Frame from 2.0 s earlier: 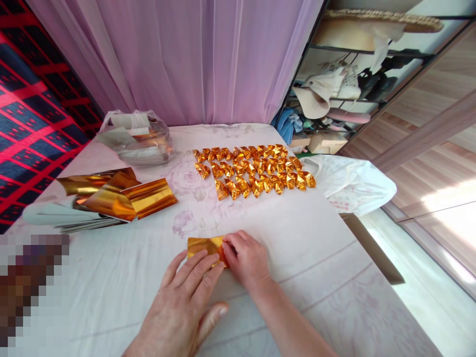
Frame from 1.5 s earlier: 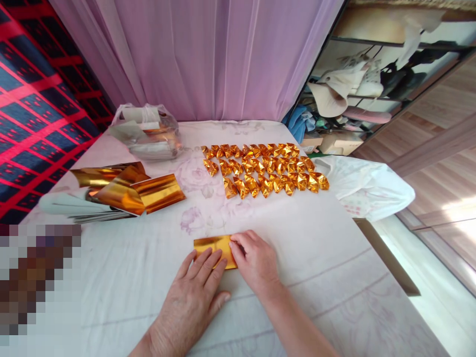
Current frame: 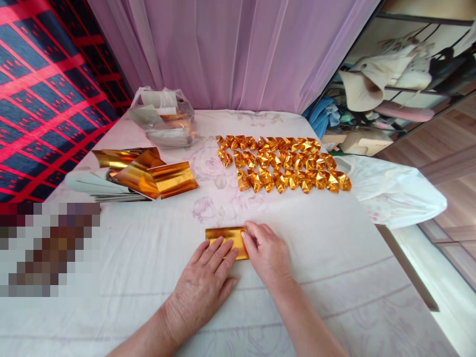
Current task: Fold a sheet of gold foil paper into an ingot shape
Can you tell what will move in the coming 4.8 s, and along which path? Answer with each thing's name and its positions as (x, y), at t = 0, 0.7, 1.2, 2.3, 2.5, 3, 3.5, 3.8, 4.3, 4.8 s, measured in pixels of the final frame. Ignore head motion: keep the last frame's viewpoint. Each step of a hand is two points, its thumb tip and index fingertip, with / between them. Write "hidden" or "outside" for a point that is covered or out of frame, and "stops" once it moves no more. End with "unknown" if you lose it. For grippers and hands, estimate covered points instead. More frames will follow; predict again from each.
right hand: (247, 232)/(243, 225) (250, 231)/(245, 224) (249, 233)/(241, 227) (245, 241)/(239, 240) (243, 246)/(238, 242) (247, 250)/(238, 244) (252, 240)/(240, 237) (243, 241)/(233, 238) (238, 249)/(230, 244) (246, 250)/(237, 248)

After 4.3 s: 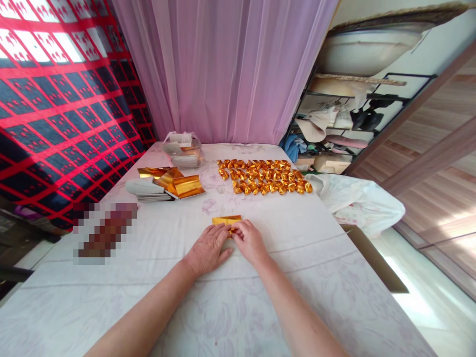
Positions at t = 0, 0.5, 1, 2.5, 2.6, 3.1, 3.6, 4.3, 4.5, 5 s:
left hand: (229, 249)/(232, 234) (229, 249)/(233, 235) (227, 250)/(233, 239) (208, 251)/(213, 245) (209, 252)/(213, 245) (209, 251)/(213, 245) (209, 251)/(213, 246) (218, 244)/(223, 237) (220, 239)/(223, 236) (224, 236)/(221, 239)
right hand: (235, 233)/(229, 229) (242, 234)/(235, 233) (241, 234)/(235, 233) (241, 234)/(235, 234) (236, 234)/(236, 234) (230, 237)/(236, 234) (245, 234)/(244, 233) (243, 239)/(238, 232) stops

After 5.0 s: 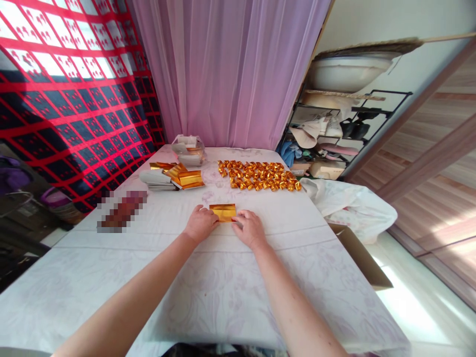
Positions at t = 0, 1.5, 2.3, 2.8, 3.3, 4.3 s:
left hand: (219, 220)/(216, 224) (215, 220)/(216, 220) (216, 221)/(220, 219) (227, 233)/(227, 222) (217, 228)/(219, 223) (212, 221)/(214, 224)
right hand: (234, 224)/(231, 219) (230, 220)/(233, 220) (240, 218)/(235, 219) stops

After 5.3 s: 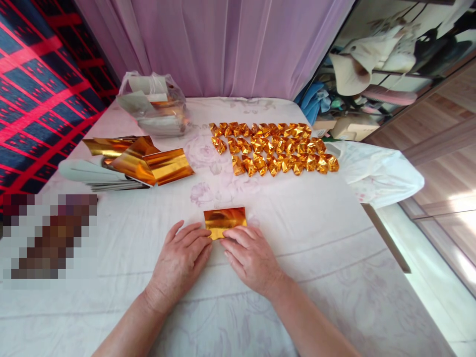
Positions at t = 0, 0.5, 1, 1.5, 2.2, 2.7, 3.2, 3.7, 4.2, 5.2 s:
left hand: (209, 245)/(213, 243) (211, 247)/(220, 240) (211, 246)/(219, 240) (210, 244)/(218, 240) (210, 242)/(214, 235) (210, 239)/(214, 234) (209, 237)/(213, 233) (212, 240)/(214, 232) (209, 237)/(210, 236) (212, 246)/(224, 235)
right hand: (225, 250)/(219, 244) (228, 248)/(220, 239) (240, 240)/(231, 239) (251, 235)/(242, 237) (250, 233)/(242, 229) (248, 231)/(241, 225) (247, 230)/(241, 225) (247, 229)/(242, 227) (244, 234)/(242, 232) (243, 226)/(244, 230)

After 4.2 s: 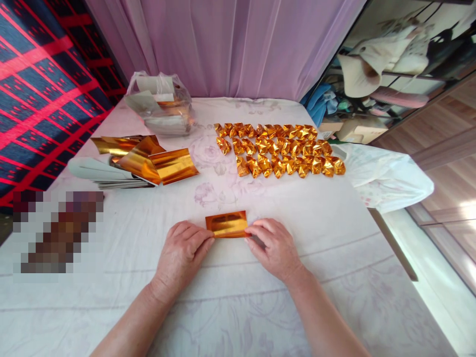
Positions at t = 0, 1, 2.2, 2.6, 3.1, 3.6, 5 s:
left hand: (212, 238)/(213, 237) (215, 247)/(227, 236) (231, 261)/(236, 244) stops
right hand: (247, 236)/(245, 233) (247, 227)/(247, 232) (246, 226)/(247, 228) (248, 225)/(249, 224) (249, 226)/(247, 228) (248, 226)/(246, 227) (250, 235)/(237, 229)

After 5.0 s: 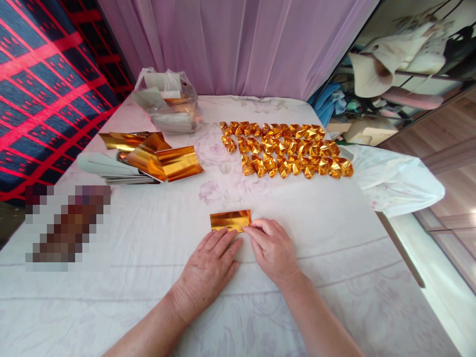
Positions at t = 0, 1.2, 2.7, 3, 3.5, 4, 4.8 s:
left hand: (236, 259)/(241, 241) (236, 259)/(242, 241) (219, 242)/(225, 232) (220, 243)/(228, 233) (240, 262)/(241, 242) stops

